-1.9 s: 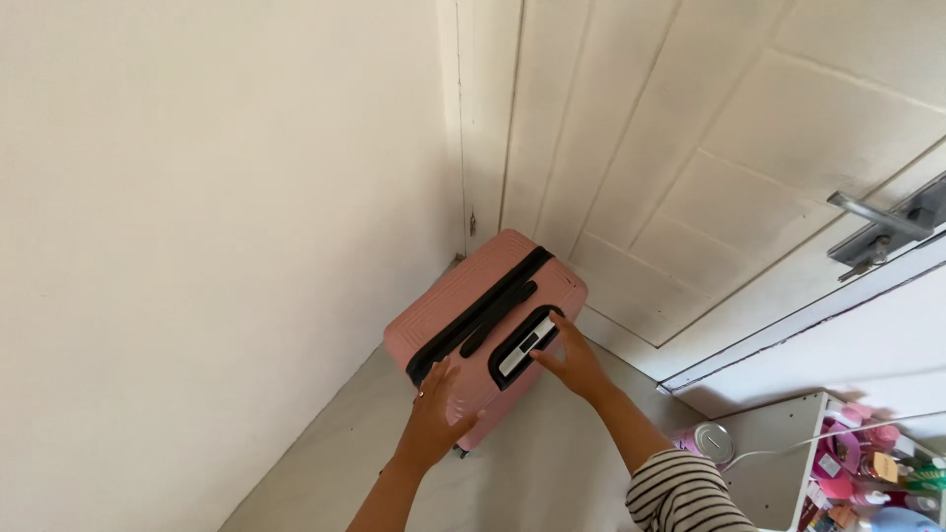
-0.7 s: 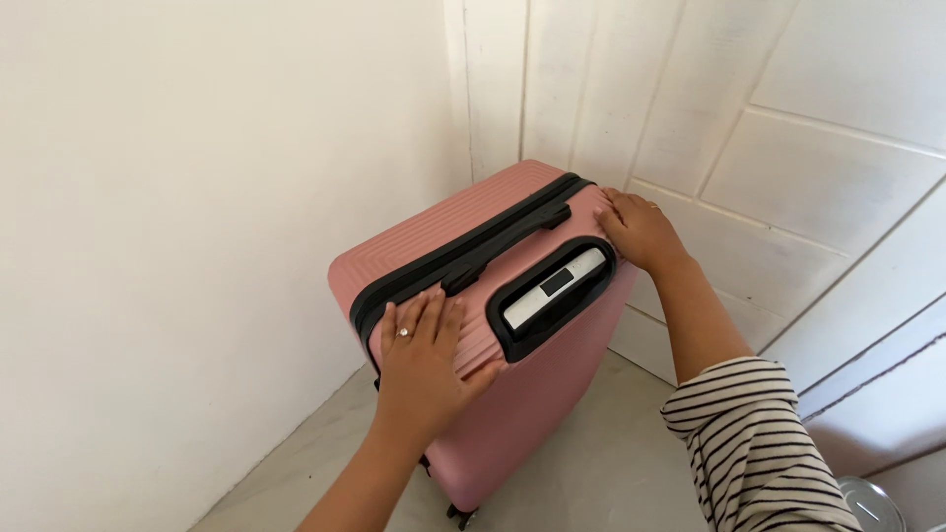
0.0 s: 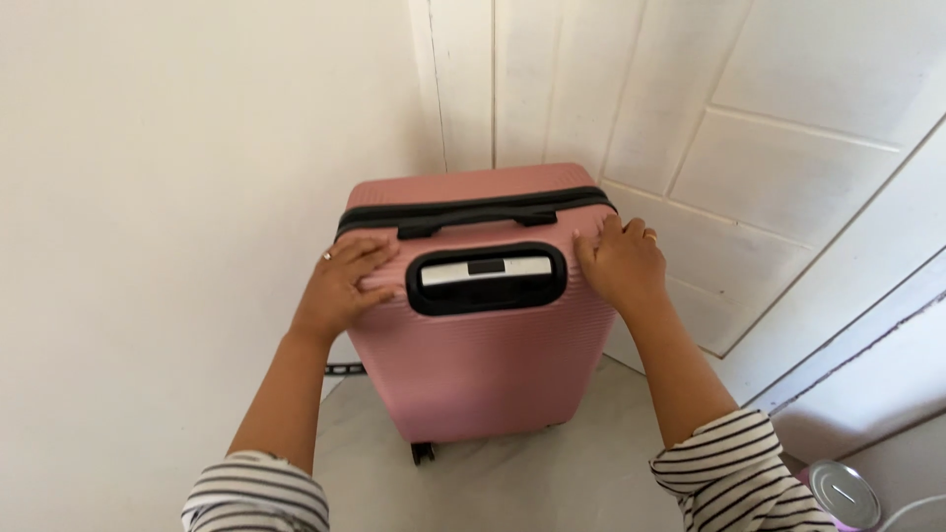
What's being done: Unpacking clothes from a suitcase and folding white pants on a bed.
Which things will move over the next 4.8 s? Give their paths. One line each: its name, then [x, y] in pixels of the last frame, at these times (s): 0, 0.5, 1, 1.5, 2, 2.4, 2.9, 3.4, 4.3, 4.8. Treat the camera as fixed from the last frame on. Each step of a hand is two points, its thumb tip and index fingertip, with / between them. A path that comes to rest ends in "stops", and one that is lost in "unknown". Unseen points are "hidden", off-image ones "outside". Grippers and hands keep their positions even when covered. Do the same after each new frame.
pink hard-shell suitcase: [479, 288] [485, 294] [491, 283] [503, 312] [511, 344] [513, 346] [495, 324] [480, 310] [474, 297] [473, 301]
left hand: [401, 296]/[394, 248] [401, 270]/[392, 247] [434, 280]/[398, 236] [417, 259]/[397, 238] [473, 358]/[466, 340] [536, 447]/[503, 401] [457, 373]/[451, 346] [381, 307]/[392, 292] [415, 317]/[410, 298] [482, 339]/[430, 291]
right hand: [579, 236]/[612, 228] [584, 219]/[614, 183] [601, 217]/[617, 193] [577, 334]/[609, 288] [532, 466]/[570, 354] [578, 453]/[582, 354] [521, 402]/[532, 342] [505, 383]/[495, 322] [405, 371]/[431, 302] [551, 245]/[559, 217]

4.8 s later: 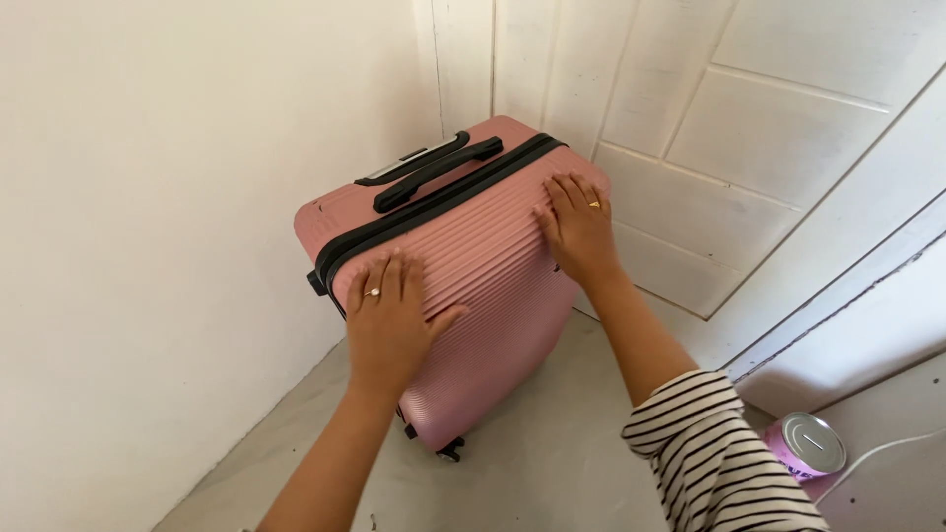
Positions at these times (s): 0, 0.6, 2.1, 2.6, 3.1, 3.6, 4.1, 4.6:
left hand: [464, 304]/[410, 254] [323, 260]/[324, 252] [458, 301]/[467, 290] [446, 299]/[458, 292] [445, 301]/[459, 292] [444, 298]/[458, 291] [444, 297]/[458, 290] [431, 302]/[444, 290]
right hand: [539, 209]/[548, 180] [474, 296]/[518, 249] [551, 397]/[553, 384] [563, 379]/[549, 369] [542, 378]/[538, 368] [505, 430]/[508, 432] [520, 406]/[508, 416] [533, 367]/[525, 382]

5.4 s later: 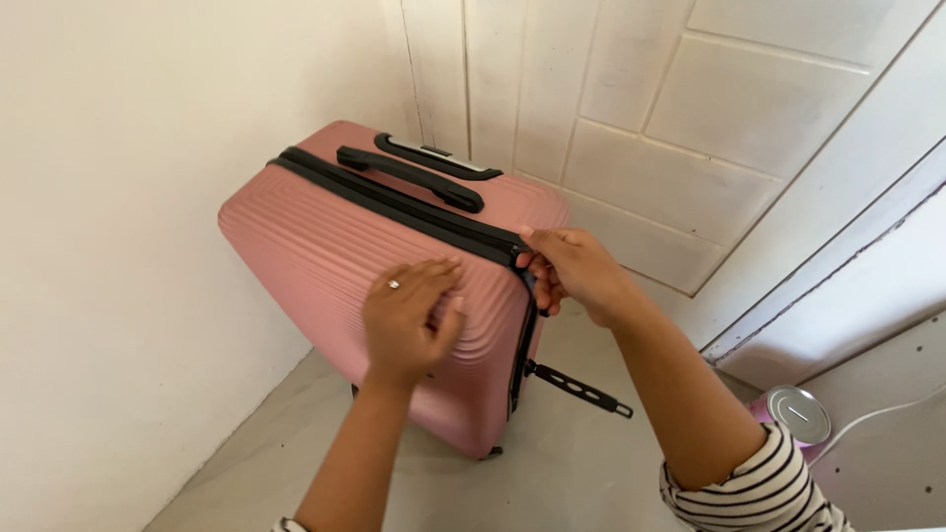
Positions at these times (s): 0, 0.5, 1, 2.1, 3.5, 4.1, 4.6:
pink hard-shell suitcase: [402, 273] [402, 284] [405, 283] [405, 283] [411, 293] [382, 287] [405, 288]
left hand: [456, 296]/[457, 276] [489, 252]/[490, 240] [502, 213]/[501, 204] [309, 195]/[299, 204] [273, 212]/[287, 221] [257, 251]/[251, 263] [283, 295]/[286, 300]
right hand: [529, 229]/[528, 265] [505, 191]/[526, 228] [538, 221]/[541, 194] [524, 258]/[543, 197] [550, 205]/[575, 178] [579, 198]/[600, 172] [608, 185]/[623, 184]

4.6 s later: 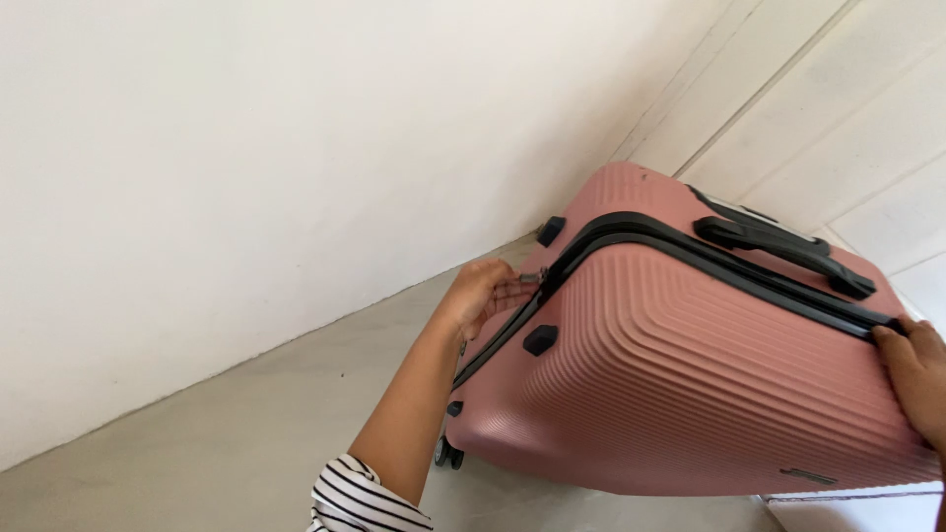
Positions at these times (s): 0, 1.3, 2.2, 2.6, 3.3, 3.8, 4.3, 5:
pink hard-shell suitcase: [680, 340] [692, 344] [572, 294] [576, 303] [513, 304] [429, 307] [415, 397] [386, 417]
left hand: [514, 267]/[518, 275] [799, 353]/[803, 233] [801, 323]/[766, 231] [810, 333]/[765, 252] [628, 291]/[616, 216] [341, 285]/[292, 216] [156, 441]/[177, 439] outside
right hand: [884, 325]/[890, 329] [840, 323]/[866, 320] [724, 437]/[697, 430] [735, 420]/[705, 417] [725, 382]/[704, 394] [706, 320]/[680, 335] [586, 269]/[563, 287] [483, 317]/[472, 328]

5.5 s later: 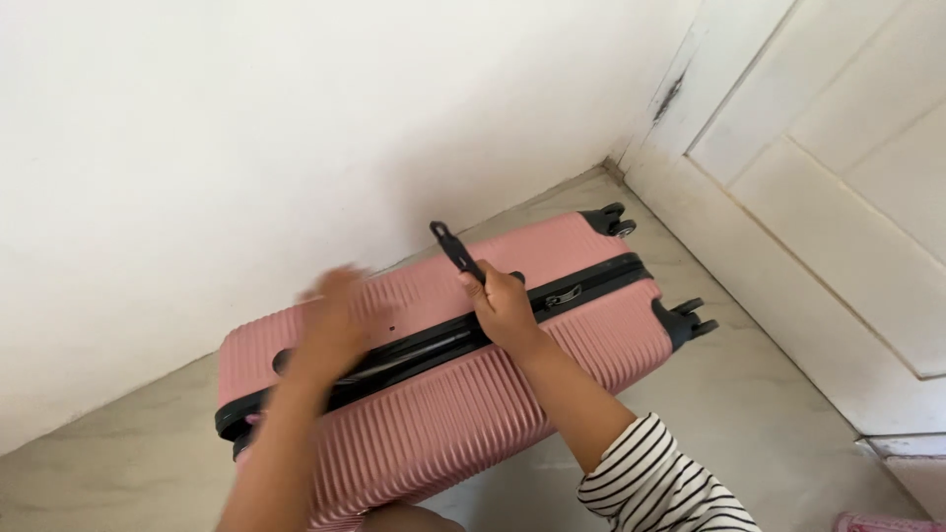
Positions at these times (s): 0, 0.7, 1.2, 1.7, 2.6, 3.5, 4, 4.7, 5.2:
pink hard-shell suitcase: [443, 362] [422, 338] [422, 338] [422, 338] [422, 338] [422, 338] [422, 338] [422, 338] [394, 354]
left hand: [386, 312]/[363, 274] [485, 371]/[441, 275] [478, 373]/[458, 282] [470, 370]/[454, 288] [437, 368]/[435, 281] [463, 337]/[446, 264] [463, 360]/[449, 266] [469, 372]/[459, 282] [469, 365]/[454, 291]
right hand: [462, 278]/[472, 286] [560, 316]/[566, 306] [570, 296]/[577, 296] [638, 262]/[643, 267] [654, 261]/[649, 269] [603, 338]/[604, 338] [615, 301]/[608, 305] [688, 259]/[694, 222] [577, 278]/[545, 246]

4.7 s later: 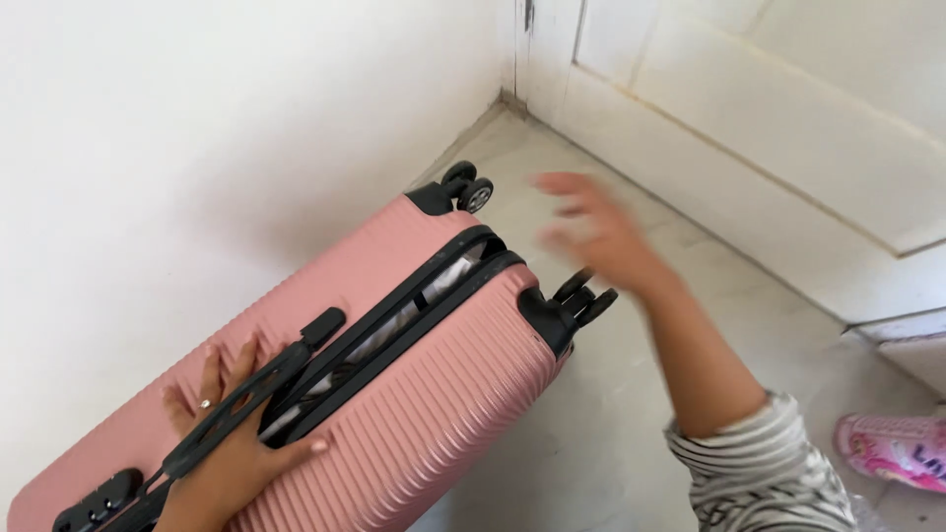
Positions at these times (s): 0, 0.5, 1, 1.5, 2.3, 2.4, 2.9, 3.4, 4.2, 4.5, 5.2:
pink hard-shell suitcase: [318, 392] [305, 408] [389, 412] [497, 385] [534, 364] [535, 364] [531, 356] [529, 367] [532, 342] [524, 349] [502, 381]
left hand: [331, 449]/[288, 347] [317, 451]/[275, 366] [406, 500]/[403, 387] [491, 461]/[543, 356] [510, 438]/[477, 340] [508, 436]/[482, 353] [499, 456]/[464, 391] [505, 447]/[472, 376] [508, 393]/[486, 340] [484, 423]/[452, 373] outside
right hand: [551, 230]/[548, 181] [437, 289]/[381, 267] [578, 385]/[536, 348] [741, 486]/[704, 415] [752, 498]/[739, 427] [746, 492]/[726, 419] [709, 444]/[708, 389] [686, 440]/[703, 391] [724, 346]/[734, 312] [732, 291]/[743, 277] [739, 250]/[762, 255]

